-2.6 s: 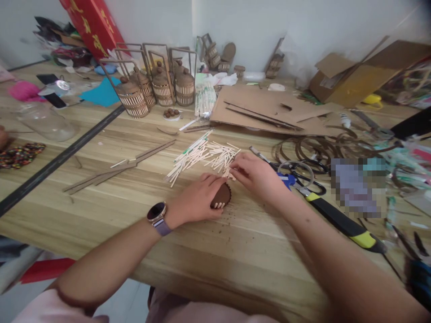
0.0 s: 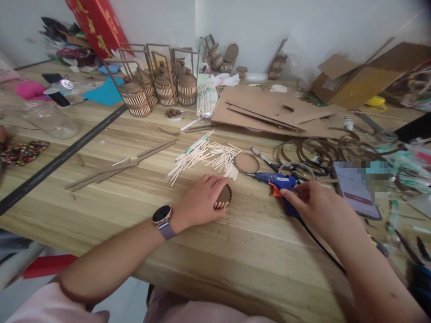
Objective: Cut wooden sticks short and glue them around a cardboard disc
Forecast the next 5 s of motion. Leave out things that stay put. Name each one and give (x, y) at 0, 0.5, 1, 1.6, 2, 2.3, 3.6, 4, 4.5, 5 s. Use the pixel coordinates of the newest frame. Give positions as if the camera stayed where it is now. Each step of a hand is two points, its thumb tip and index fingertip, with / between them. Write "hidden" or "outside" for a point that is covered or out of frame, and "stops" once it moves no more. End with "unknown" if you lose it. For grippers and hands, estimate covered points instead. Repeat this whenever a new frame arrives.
blue hot glue gun: (283, 186) (293, 184) (275, 208) (266, 213) (266, 213) (265, 214) (286, 179) (281, 178) stops
short wooden stick: hidden hidden hidden hidden hidden hidden hidden hidden (224, 172) (240, 183)
right hand: (279, 190)/(292, 196) (281, 200)/(286, 197) (261, 218)/(258, 216) (257, 220)/(261, 226) (255, 220)/(260, 226) (256, 220)/(261, 226) (279, 182)/(278, 189) (279, 179)/(280, 182) (226, 173)/(224, 176) (240, 184)/(240, 182)

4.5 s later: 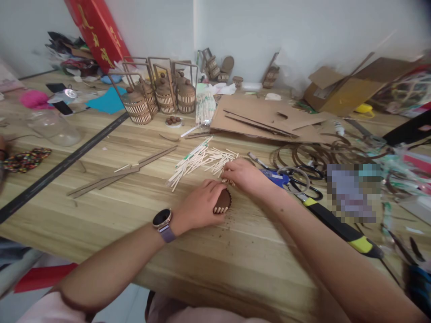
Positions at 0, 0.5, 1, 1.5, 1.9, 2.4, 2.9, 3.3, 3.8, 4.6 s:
blue hot glue gun: (277, 179) (277, 179) (277, 179) (277, 179) (277, 179) (277, 179) (276, 183) (277, 183) (283, 202) (264, 213)
short wooden stick: (224, 177) (239, 187) (228, 209) (228, 209) (228, 209) (226, 209) stops
left hand: (222, 212)/(229, 190) (222, 212)/(230, 190) (222, 213)/(230, 190) (221, 213)/(230, 190) (221, 213)/(232, 190) (223, 213)/(232, 191) (223, 212)/(228, 181) stops
right hand: (226, 177)/(223, 180) (239, 189)/(239, 186) (231, 210)/(231, 211) (231, 211)/(229, 212) (231, 210)/(229, 213) (231, 211)/(227, 210) (275, 191)/(286, 194) (276, 192)/(282, 194) (267, 212)/(265, 213) (256, 223)/(254, 224)

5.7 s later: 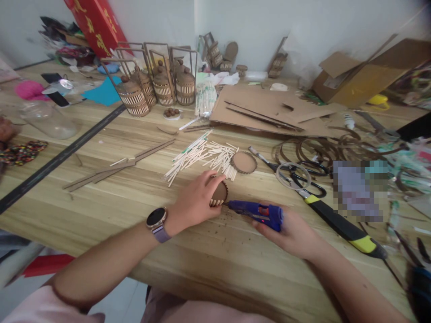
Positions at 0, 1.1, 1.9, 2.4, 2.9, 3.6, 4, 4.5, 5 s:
blue hot glue gun: (260, 214) hidden (275, 181) stops
thin whitish tape roll: (294, 176) (294, 176) (294, 176) (294, 176) (294, 176) (294, 176) (294, 176) (275, 177) (294, 170)
short wooden stick: hidden hidden (225, 171) (230, 197) (225, 201) stops

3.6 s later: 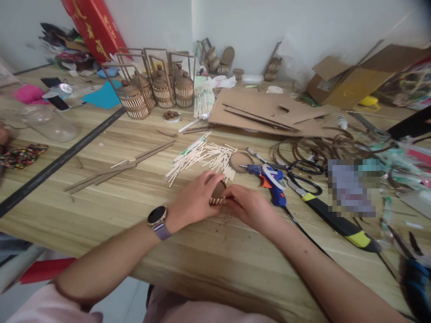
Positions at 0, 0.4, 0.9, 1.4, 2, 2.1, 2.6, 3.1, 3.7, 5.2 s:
blue hot glue gun: (271, 179) (271, 179) (271, 179) (271, 179) (270, 179) (271, 179) (284, 179) (271, 209) (261, 213) (260, 213)
thin whitish tape roll: (272, 177) (272, 177) (273, 176) (290, 169) (302, 153) stops
right hand: (227, 200)/(225, 203) (227, 200)/(223, 200) (269, 184)/(276, 183) (292, 172)/(296, 178) (271, 190)/(280, 196) (269, 191)/(277, 196) (276, 199)/(273, 191) (257, 220)/(254, 219) (252, 221)/(250, 222) (252, 220)/(249, 220)

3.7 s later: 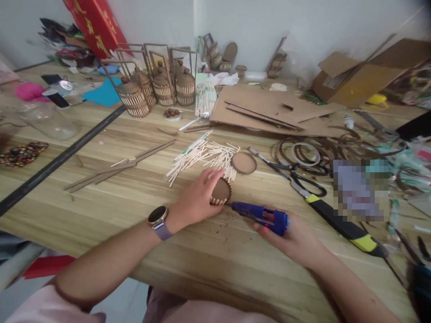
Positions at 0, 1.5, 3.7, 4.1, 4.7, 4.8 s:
blue hot glue gun: (265, 217) (263, 217) (291, 194) stops

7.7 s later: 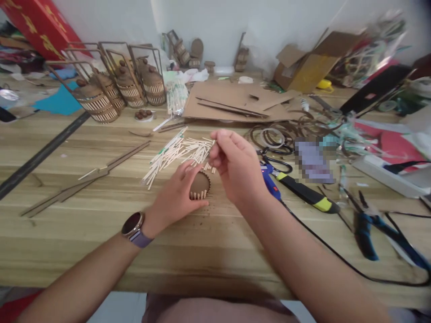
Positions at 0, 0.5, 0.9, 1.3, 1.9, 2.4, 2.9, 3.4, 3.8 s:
blue hot glue gun: (268, 177) (268, 177) (262, 175) (272, 170) (248, 195) (247, 197) stops
left hand: (205, 200)/(205, 165) (207, 199)/(204, 166) (205, 198)/(203, 163) (203, 197)/(203, 164) (205, 199)/(205, 166) (202, 196)/(205, 166) (202, 196)/(205, 172) (203, 197)/(201, 194) (203, 198)/(201, 194)
right hand: (215, 128)/(212, 138) (216, 174)/(212, 173) (256, 182)/(267, 178) (258, 185)/(262, 184) (235, 204)/(232, 203) (235, 204)/(230, 203) stops

